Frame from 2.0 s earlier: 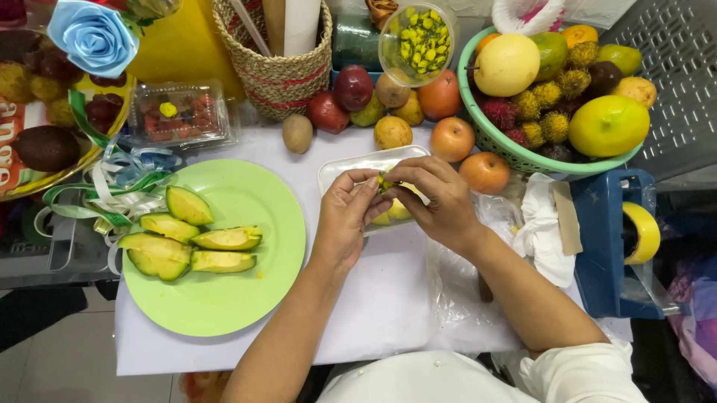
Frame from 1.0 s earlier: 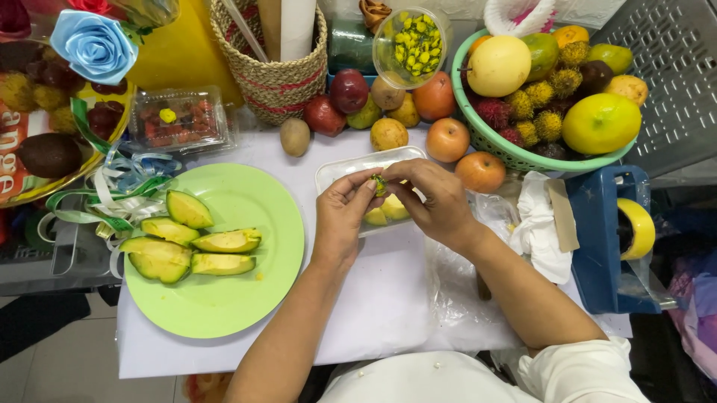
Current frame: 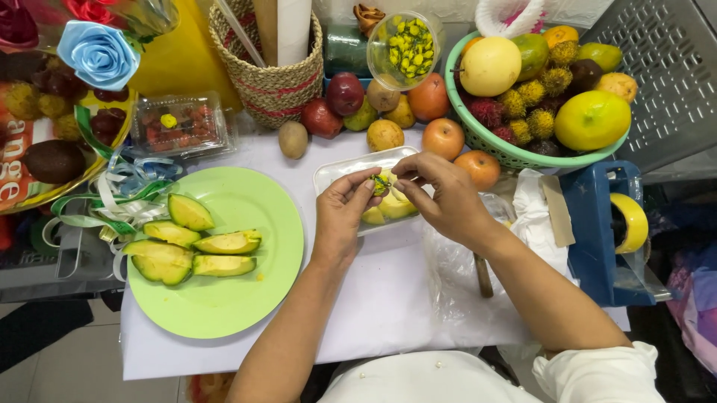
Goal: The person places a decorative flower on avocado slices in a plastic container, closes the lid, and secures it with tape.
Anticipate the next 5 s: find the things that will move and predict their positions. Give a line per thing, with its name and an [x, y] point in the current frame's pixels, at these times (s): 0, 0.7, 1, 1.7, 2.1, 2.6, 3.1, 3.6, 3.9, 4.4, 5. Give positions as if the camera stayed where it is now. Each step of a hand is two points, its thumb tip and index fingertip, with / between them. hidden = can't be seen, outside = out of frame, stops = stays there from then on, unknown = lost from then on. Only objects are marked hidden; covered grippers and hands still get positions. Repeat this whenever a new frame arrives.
yellow tape roll: [626, 223] [626, 223] [626, 223] [626, 223] [626, 223] [642, 232] [642, 243] [642, 242] [641, 215] [639, 220] [637, 222]
right hand: [397, 180]/[395, 172] [555, 142]/[549, 127] [669, 207]/[666, 207] [643, 267]/[645, 285] [649, 275]/[654, 276] [677, 288]/[675, 298] [667, 294]/[667, 284] [638, 261]/[660, 251] [643, 211]/[664, 210] [639, 224]/[655, 229] [634, 229]/[660, 227]

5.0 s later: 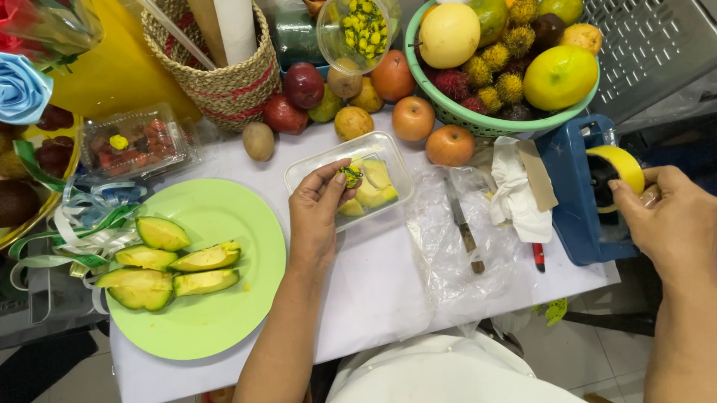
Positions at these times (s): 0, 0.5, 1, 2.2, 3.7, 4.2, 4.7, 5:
right hand: [612, 184]/[639, 179] [615, 196]/[629, 192] [640, 222]/[643, 203] [650, 243]/[662, 232] [651, 242]/[672, 235] [651, 245]/[671, 236] [651, 248]/[679, 226] [650, 248]/[673, 232]

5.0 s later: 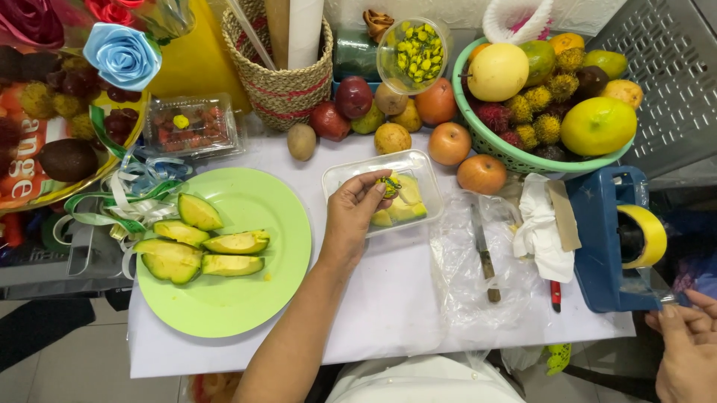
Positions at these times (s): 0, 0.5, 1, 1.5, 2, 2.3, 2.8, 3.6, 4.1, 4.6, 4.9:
small yellow flower sprig: [389, 187] [388, 187] [390, 187] [391, 186] [392, 185] [393, 187] [394, 189] [395, 189] [404, 205] [415, 210] [415, 210]
piece of clear tape: hidden hidden hidden hidden hidden [545, 226] [460, 174] [432, 187] [430, 190] [426, 195] [425, 195]
left hand: [383, 185]/[388, 172] [384, 186]/[389, 172] [384, 185]/[389, 173] [385, 186]/[390, 172] [384, 185]/[389, 169] [386, 186]/[391, 171] [388, 187]/[393, 171] [390, 186]/[395, 172] [403, 200]/[408, 183] [413, 210]/[421, 191] [413, 211]/[421, 191]

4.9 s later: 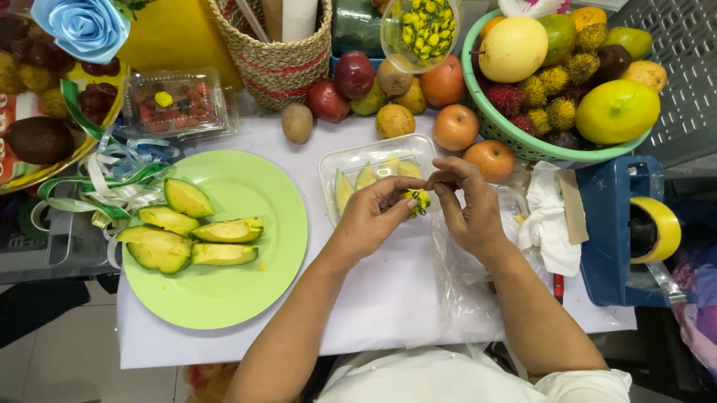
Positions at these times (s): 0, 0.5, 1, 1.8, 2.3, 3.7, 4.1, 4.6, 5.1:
small yellow flower sprig: [419, 200] [416, 201] [418, 199] [417, 199] [413, 197] [413, 193] [411, 196] [405, 204] [404, 205]
piece of clear tape: [430, 185] [432, 182] [429, 185] [425, 185] [415, 189] [407, 181] [405, 184] [403, 192] [405, 194]
left hand: [416, 201]/[425, 181] [414, 200]/[418, 178] [415, 201]/[421, 181] [414, 199]/[419, 180] [408, 193]/[409, 181] [407, 186]/[411, 173] [406, 186]/[409, 177] [405, 190]/[407, 181] [406, 190]/[408, 184]
right hand: [439, 184]/[437, 160] [440, 182]/[439, 158] [438, 184]/[437, 160] [436, 186]/[437, 163] [428, 195]/[424, 171] [445, 215]/[436, 151] [431, 239]/[428, 159] [426, 259]/[423, 170] [423, 250]/[422, 171]

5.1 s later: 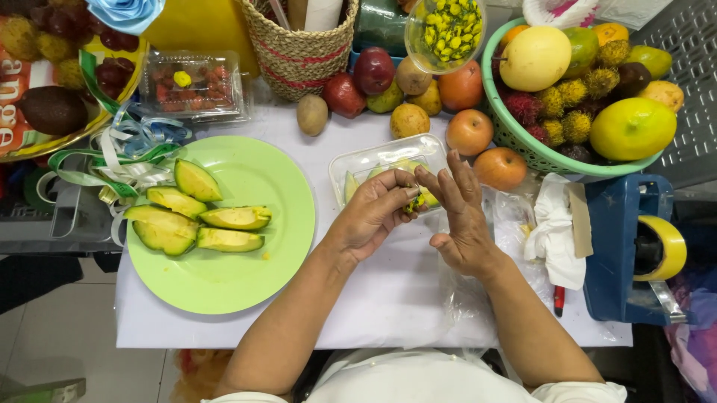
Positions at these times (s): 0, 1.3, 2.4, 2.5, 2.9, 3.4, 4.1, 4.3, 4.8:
small yellow flower sprig: [416, 204] [416, 207] [427, 207] [428, 207] [422, 192] [423, 188] [419, 195] stops
piece of clear tape: [419, 193] [413, 197] [432, 198] [433, 199] hidden hidden hidden hidden hidden
left hand: [420, 188]/[421, 183] [417, 196]/[419, 190] [420, 205]/[426, 199] [422, 206]/[428, 199] [415, 186]/[416, 178] [418, 182]/[421, 173] stops
right hand: [433, 250]/[439, 170] [451, 258]/[449, 170] [437, 202]/[441, 186] [441, 194]/[441, 190] [449, 200]/[451, 201] [442, 202]/[445, 201] [435, 204]/[437, 205] [431, 208]/[432, 208] [425, 208]/[426, 210]

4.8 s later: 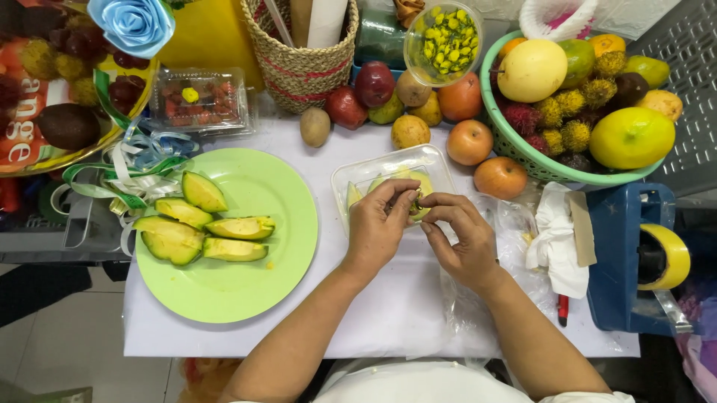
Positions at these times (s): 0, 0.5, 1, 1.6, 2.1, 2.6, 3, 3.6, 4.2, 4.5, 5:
small yellow flower sprig: [414, 205] [416, 200] [417, 202] [422, 194] [425, 199] [406, 181] [402, 178] [401, 179] [407, 185] stops
left hand: [413, 191]/[419, 184] [409, 192]/[416, 177] [412, 192]/[421, 180] [411, 201]/[422, 170] [413, 201]/[421, 177] [392, 185]/[398, 164] [382, 178]/[385, 157] [388, 183]/[393, 157] [397, 190]/[408, 161] [398, 192]/[410, 165] [395, 194]/[398, 176]
right hand: [425, 219]/[426, 220] [429, 216]/[429, 217] [427, 218]/[428, 219] [434, 211]/[434, 211] [438, 209]/[438, 210] [445, 193]/[446, 191] [417, 185]/[423, 174] [415, 183]/[431, 163] [415, 189]/[425, 164] stops

